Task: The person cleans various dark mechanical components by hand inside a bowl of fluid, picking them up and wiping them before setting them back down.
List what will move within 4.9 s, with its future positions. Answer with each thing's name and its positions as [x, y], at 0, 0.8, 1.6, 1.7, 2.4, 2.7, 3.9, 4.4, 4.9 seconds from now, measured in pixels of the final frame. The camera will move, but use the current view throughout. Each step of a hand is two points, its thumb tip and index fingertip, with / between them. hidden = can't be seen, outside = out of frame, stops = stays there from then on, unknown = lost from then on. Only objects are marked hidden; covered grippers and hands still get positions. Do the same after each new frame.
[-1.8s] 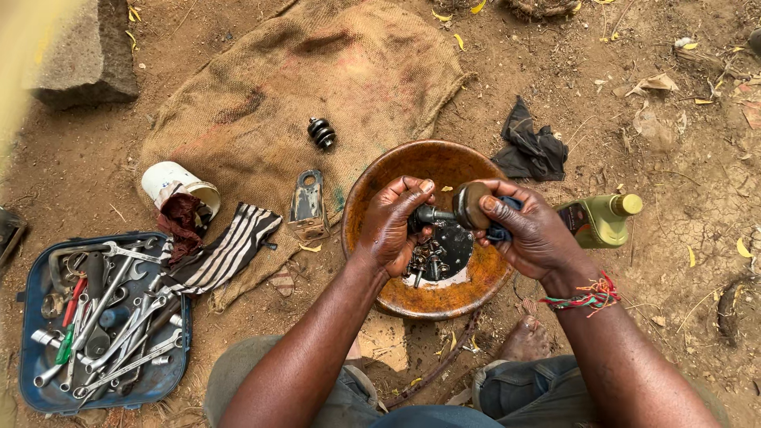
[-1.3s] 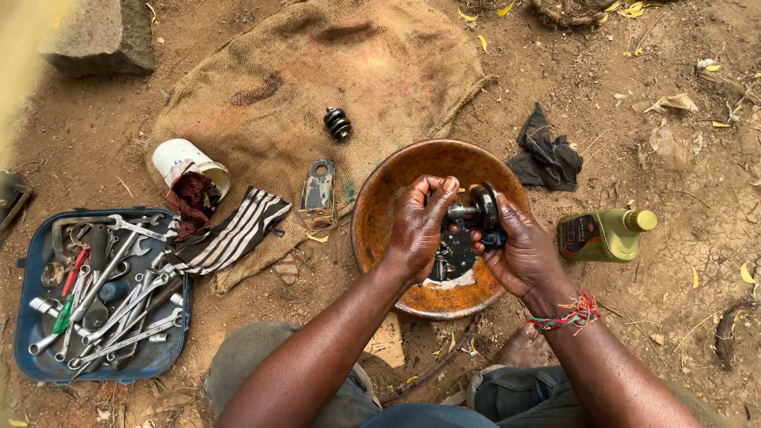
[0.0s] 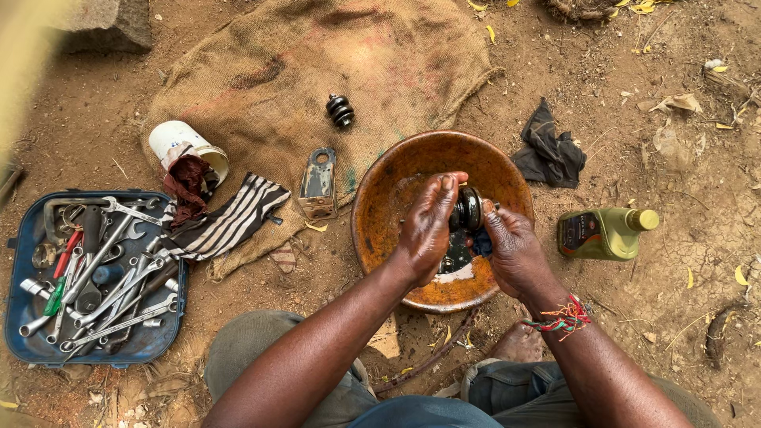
black rubber bushing and bolt assembly: [464, 209] [445, 203] [414, 189] [414, 189] [413, 193] [415, 193] [440, 202] [447, 203] [448, 203]
dark blue rag: [483, 241] [493, 233] hidden hidden hidden hidden [527, 231] [513, 219] [518, 227]
small steel hex nut: hidden hidden hidden hidden hidden hidden [502, 214] [487, 206] [490, 212]
left hand: [449, 183]/[465, 179] [471, 207]/[462, 189] [434, 185]/[425, 171] [433, 186]/[424, 171] [435, 188]/[425, 174] [437, 188]/[425, 174] [465, 200]/[457, 185] [473, 203]/[465, 190] [477, 206]/[468, 189]
right hand: [486, 209]/[466, 213] [487, 201]/[481, 210] [436, 258]/[447, 244] [433, 261]/[445, 251] [440, 278]/[445, 268] [438, 258]/[445, 253] [511, 220]/[505, 204] [493, 215]/[489, 197] [496, 217]/[492, 205]

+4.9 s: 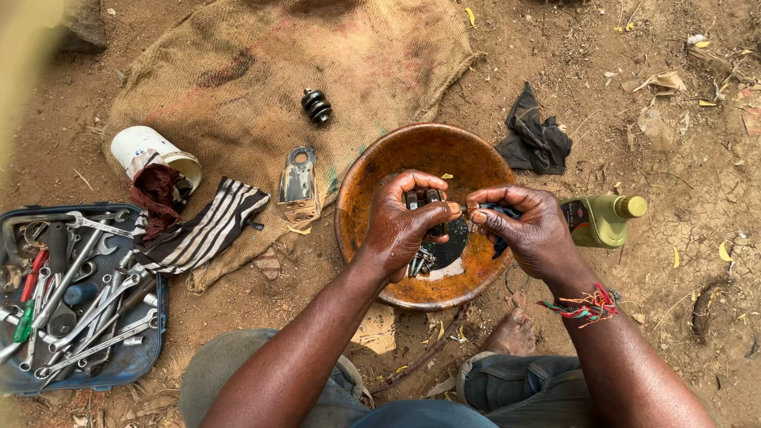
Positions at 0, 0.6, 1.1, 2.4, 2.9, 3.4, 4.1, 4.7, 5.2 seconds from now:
right hand: [476, 216]/[471, 203] [481, 217]/[472, 214] [485, 203]/[474, 220] [486, 211]/[475, 216] [483, 208]/[471, 217] [478, 217]/[473, 217] [476, 210]/[475, 227] [472, 216]/[469, 220] [466, 231]/[468, 216]

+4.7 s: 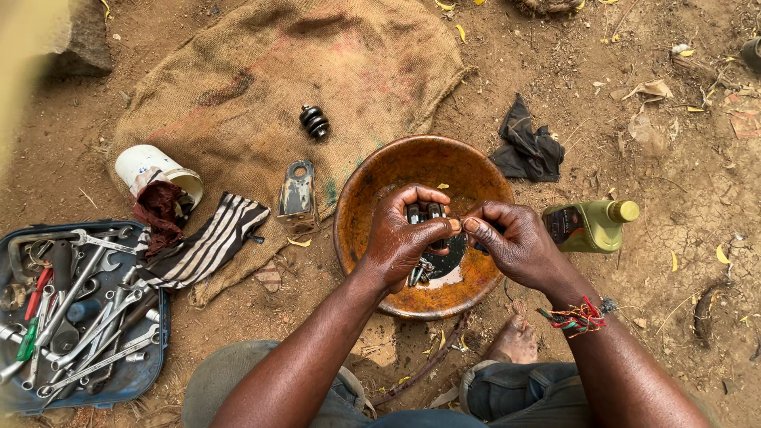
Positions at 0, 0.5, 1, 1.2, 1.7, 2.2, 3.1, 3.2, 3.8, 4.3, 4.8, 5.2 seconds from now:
black rubber bushing and bolt assembly: [427, 219] [427, 220] [425, 219] [426, 219] [433, 227] [441, 226] [429, 239] [430, 243] [425, 250] [426, 245] [450, 208] [456, 210]
dark blue rag: [487, 238] [491, 236] [490, 234] [490, 234] [489, 235] [487, 243] [492, 250] [489, 249] [497, 251] [488, 248] [488, 255] [493, 257]
small steel hex nut: [464, 224] [464, 225] [462, 223] [463, 222] [462, 224] [473, 221] [464, 233] [463, 234] [465, 246] [462, 236] [463, 213] [470, 220]
left hand: [456, 225]/[446, 204] [455, 225]/[446, 206] [453, 222]/[445, 205] [453, 223]/[445, 205] [443, 208]/[443, 206] [422, 190]/[455, 194] [401, 179]/[445, 212] [404, 182]/[446, 216] [411, 184]/[442, 224] [413, 185]/[434, 214] [418, 197]/[432, 182] [441, 223]/[440, 183]
right hand: [467, 227]/[465, 230] [461, 240]/[463, 226] [460, 239]/[459, 217] [462, 235]/[458, 225] [462, 232]/[461, 229] [474, 212]/[470, 231] [462, 243]/[455, 224] [458, 251]/[455, 226] [461, 262]/[458, 241] [458, 252]/[453, 231] [463, 227]/[459, 199] [473, 230]/[470, 195]

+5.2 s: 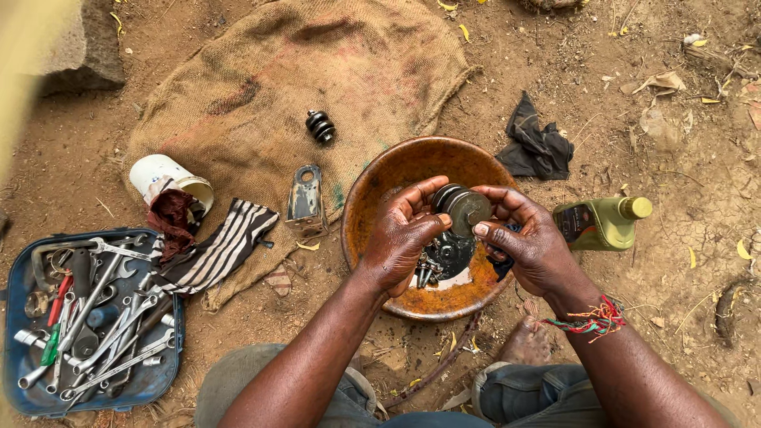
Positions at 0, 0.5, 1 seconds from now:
black rubber bushing and bolt assembly: [461, 209] [457, 209] [479, 216]
right hand: [479, 229]/[475, 193] [471, 238]/[467, 186] [514, 227]/[475, 192]

